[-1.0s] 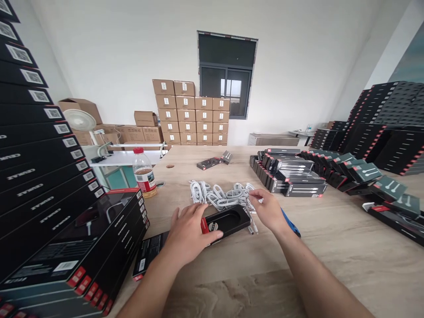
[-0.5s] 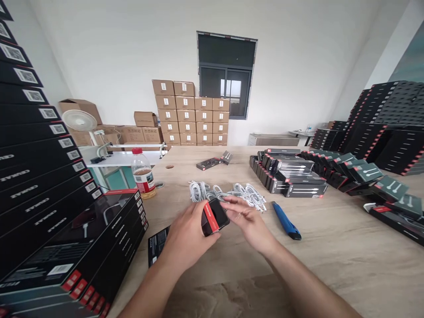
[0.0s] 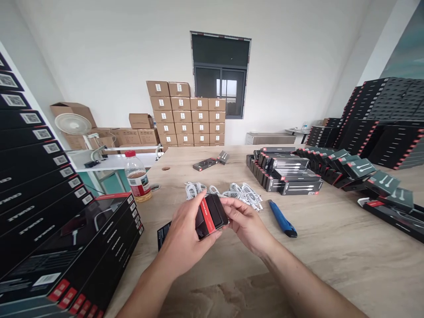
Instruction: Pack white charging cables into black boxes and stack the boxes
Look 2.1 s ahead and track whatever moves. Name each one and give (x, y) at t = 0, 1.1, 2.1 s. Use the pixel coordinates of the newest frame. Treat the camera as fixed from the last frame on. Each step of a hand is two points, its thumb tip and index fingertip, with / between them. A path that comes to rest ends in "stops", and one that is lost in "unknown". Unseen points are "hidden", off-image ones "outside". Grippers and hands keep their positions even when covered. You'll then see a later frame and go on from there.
black cable box with red stripe: (204, 220) (210, 223) (216, 236)
left hand: (214, 227)/(206, 193) (206, 215)/(194, 192) (198, 224)/(210, 220)
right hand: (225, 209)/(219, 201) (221, 222)/(227, 202) (229, 222)/(221, 218)

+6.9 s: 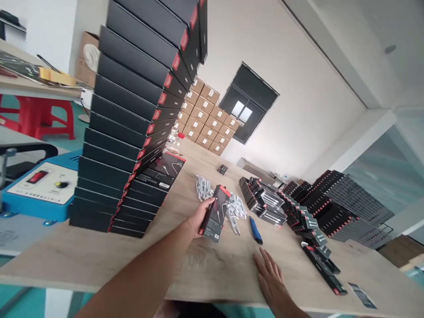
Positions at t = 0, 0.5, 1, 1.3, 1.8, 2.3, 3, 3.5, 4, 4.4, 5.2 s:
black cable box with red stripe: (215, 213) (216, 207) (211, 200) (209, 194) (209, 195) (210, 193) (211, 197) (208, 193) (210, 193) (211, 197) (216, 208)
blue utility knife: (256, 231) (256, 231) (243, 194) (228, 206) (224, 211) (224, 210) (227, 208) (225, 211) (225, 211) (227, 207) (238, 202)
left hand: (214, 198)/(223, 212) (213, 194)/(222, 203) (206, 186)/(216, 191) (203, 183)/(213, 186) (203, 183)/(215, 188) (205, 183)/(216, 187) (207, 185)/(216, 189) (205, 182)/(215, 188) (206, 183)/(216, 189) (208, 185)/(219, 194) (213, 191)/(224, 208)
right hand: (260, 274)/(253, 254) (255, 231)/(259, 228) (241, 198)/(243, 191) (226, 213)/(225, 203) (223, 215)/(221, 206) (223, 215)/(220, 206) (224, 213)/(222, 204) (223, 216)/(220, 207) (222, 215)/(219, 207) (225, 212)/(222, 203) (234, 207)/(233, 198)

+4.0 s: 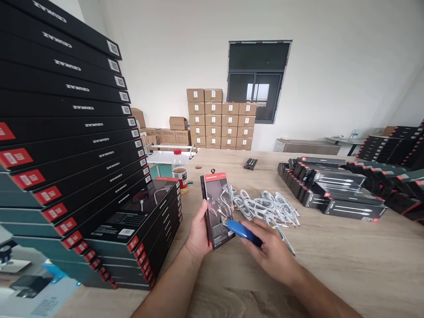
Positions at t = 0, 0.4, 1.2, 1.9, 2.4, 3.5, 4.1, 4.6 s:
black cable box with red stripe: (218, 209) (224, 213) (236, 225) (221, 202) (234, 212) (233, 240) (249, 260) (232, 222)
blue utility knife: (242, 231) (245, 225) (259, 214) (248, 226) (265, 224) (391, 287) stops
clear plastic wrap: hidden hidden hidden hidden hidden (236, 234) (267, 246) (260, 210)
left hand: (208, 197)/(225, 200) (214, 198)/(234, 204) (225, 202)/(249, 221) (227, 208)/(226, 191) (241, 226)/(241, 207) unknown
right hand: (245, 236)/(238, 224) (247, 230)/(241, 216) (258, 220)/(253, 207) (246, 234)/(242, 225) (259, 213)/(260, 213) (242, 215)/(242, 215) (279, 196)/(277, 201) (272, 200)/(272, 206)

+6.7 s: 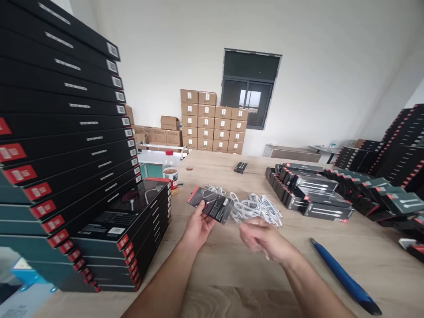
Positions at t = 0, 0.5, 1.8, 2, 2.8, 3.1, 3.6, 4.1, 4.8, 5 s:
black cable box with red stripe: (211, 204) (222, 239) (229, 237) (234, 240) (214, 211) (212, 211) (213, 219) (216, 223) (211, 222) (211, 225)
clear plastic wrap: (237, 216) (286, 197) outside outside hidden hidden hidden hidden hidden hidden
left hand: (208, 202)/(211, 203) (224, 223)/(228, 219) (233, 231)/(235, 233) (235, 230)/(235, 235) (227, 208)/(205, 185) (230, 220)/(221, 195) (223, 232)/(239, 209) (229, 237)/(248, 217) (226, 237)/(243, 212) (227, 241)/(246, 218)
right hand: (246, 225)/(260, 244) (288, 192)/(279, 193) unknown

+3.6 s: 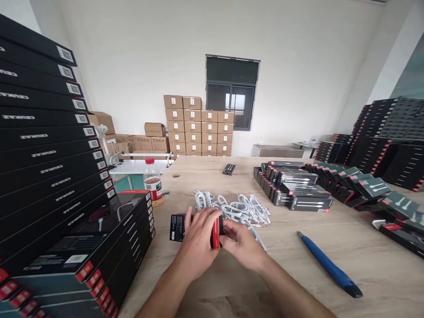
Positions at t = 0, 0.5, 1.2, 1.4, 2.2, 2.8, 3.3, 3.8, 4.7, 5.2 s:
black cable box with red stripe: (197, 229) (201, 233) (195, 232) (196, 236) (206, 231) (203, 228) (195, 234) (193, 236) (188, 243) (186, 255)
left hand: (209, 241)/(224, 214) (216, 246)/(234, 221) (213, 246)/(228, 217) (214, 250)/(232, 223) (220, 243)/(235, 225) (222, 238)/(227, 217) (218, 231)/(221, 212) (218, 230)/(222, 211) (215, 236)/(219, 211) (217, 253)/(216, 226)
right hand: (218, 238)/(212, 233) (225, 240)/(218, 230) (222, 239)/(217, 234) (224, 239)/(218, 233) (230, 230)/(228, 230) (226, 234)/(224, 229) (229, 220)/(230, 214) (225, 219)/(220, 229) (242, 217)/(236, 212) (243, 208)/(243, 211)

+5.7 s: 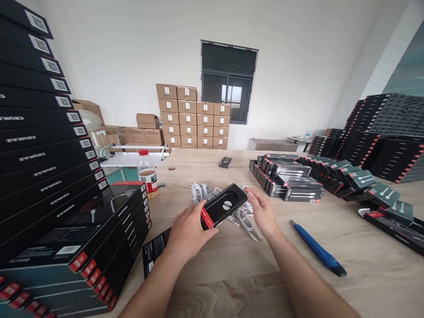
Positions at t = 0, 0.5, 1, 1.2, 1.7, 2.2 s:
black cable box with red stripe: (185, 234) (198, 219) (209, 221) (211, 222) (221, 229) (223, 234)
left hand: (212, 226)/(206, 202) (217, 221)/(214, 189) (214, 210)/(204, 194) (201, 205)/(205, 199) (210, 215)/(214, 209) (212, 214)/(224, 212)
right hand: (247, 192)/(242, 190) (227, 208)/(220, 202) (223, 222)/(226, 200) (226, 219)/(224, 200) (236, 216)/(238, 213) (239, 213)/(233, 211)

